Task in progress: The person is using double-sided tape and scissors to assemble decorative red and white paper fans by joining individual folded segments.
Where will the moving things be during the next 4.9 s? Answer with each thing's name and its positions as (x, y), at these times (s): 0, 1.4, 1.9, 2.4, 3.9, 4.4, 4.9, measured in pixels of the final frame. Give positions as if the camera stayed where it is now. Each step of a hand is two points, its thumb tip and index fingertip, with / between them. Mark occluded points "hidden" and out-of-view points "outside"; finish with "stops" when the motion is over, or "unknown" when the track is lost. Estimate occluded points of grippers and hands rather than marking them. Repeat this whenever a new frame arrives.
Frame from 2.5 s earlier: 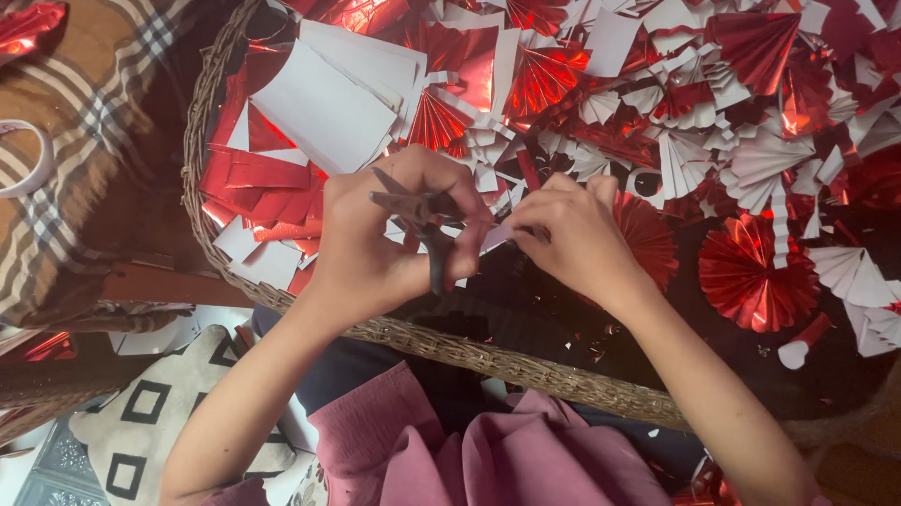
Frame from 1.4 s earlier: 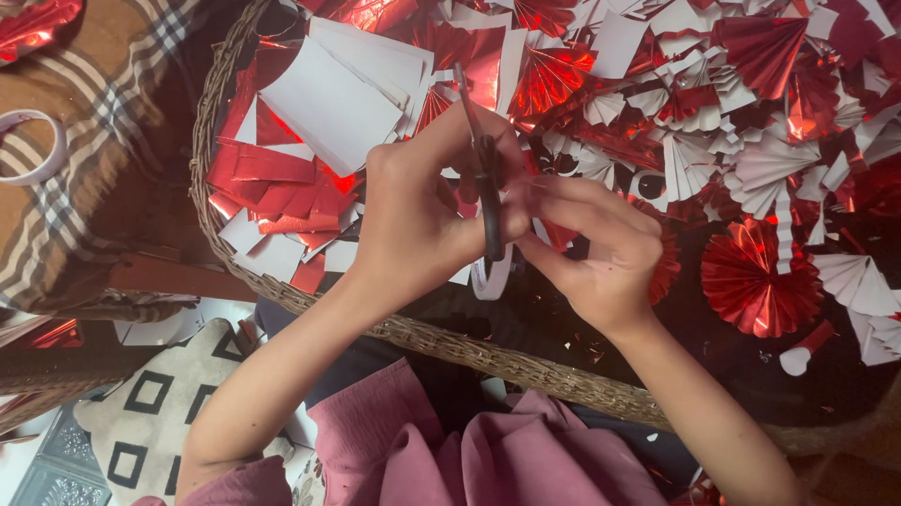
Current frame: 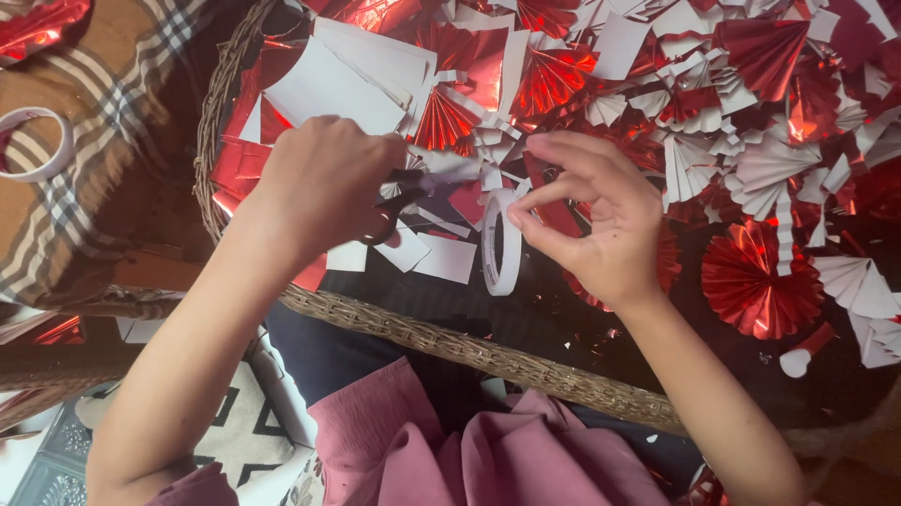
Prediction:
white double-sided tape roll: (500, 242) (546, 230) (530, 238) (519, 230) (517, 221) stops
small red foil fan segment: (588, 288) (588, 288) (588, 288) (574, 299) (602, 305) (595, 306) (594, 308)
large red foil pleated fan: (659, 256) (659, 256) (659, 256) (659, 256) (705, 189) (715, 188) (715, 201)
left hand: (393, 243)/(384, 176) (577, 280)/(570, 274) (535, 281)/(531, 273) (528, 262)/(518, 259) (621, 282)/(601, 278) (639, 257)/(630, 254) (644, 261)/(632, 256)
right hand: (513, 210)/(535, 154) (565, 184)/(605, 115) (614, 307)/(623, 264) (626, 309)/(627, 298) (659, 287)/(661, 292) (667, 286)/(662, 296) (670, 289)/(667, 296)

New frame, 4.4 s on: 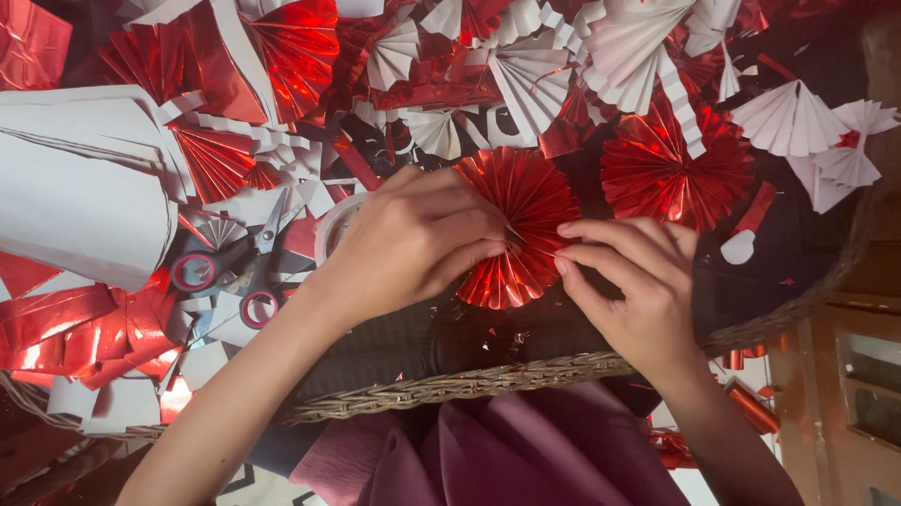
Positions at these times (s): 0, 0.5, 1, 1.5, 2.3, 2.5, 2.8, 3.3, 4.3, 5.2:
large red foil pleated fan: (518, 187) (525, 179) (529, 179) (533, 177) (525, 169) (532, 174) (529, 178) (525, 180) stops
left hand: (506, 246)/(498, 242) (527, 226)/(511, 228) (519, 220)/(505, 219) (517, 213)/(514, 234) (525, 215)/(521, 249) (525, 219)/(533, 222) (527, 245)/(524, 241) (526, 245)/(513, 241) (528, 231)/(508, 231) (528, 235)/(509, 236)
right hand: (561, 249)/(561, 261) (566, 250)/(566, 260) (568, 249)/(569, 267) (566, 252)/(570, 268) (565, 251)/(570, 262) (567, 250)/(567, 262) (569, 248)/(567, 258) (564, 248)/(564, 254) (539, 260)/(559, 259) (535, 246)/(545, 251)

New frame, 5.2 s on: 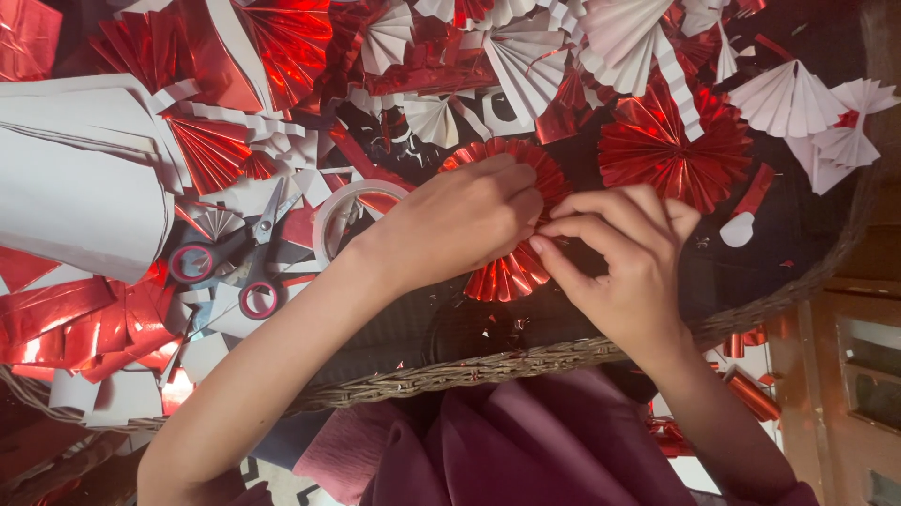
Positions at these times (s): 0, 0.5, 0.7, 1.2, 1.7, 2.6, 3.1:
left hand: (528, 221)/(509, 222) (517, 222)/(525, 219) (504, 219)/(516, 213) (510, 239)/(515, 215) (518, 235)/(510, 235) (520, 230)/(525, 226) (515, 235)/(520, 226)
right hand: (535, 231)/(546, 236) (542, 231)/(548, 237) (543, 229)/(550, 237) (547, 227)/(551, 236) (553, 228)/(550, 239) (539, 230)/(542, 229) (542, 226)/(544, 233)

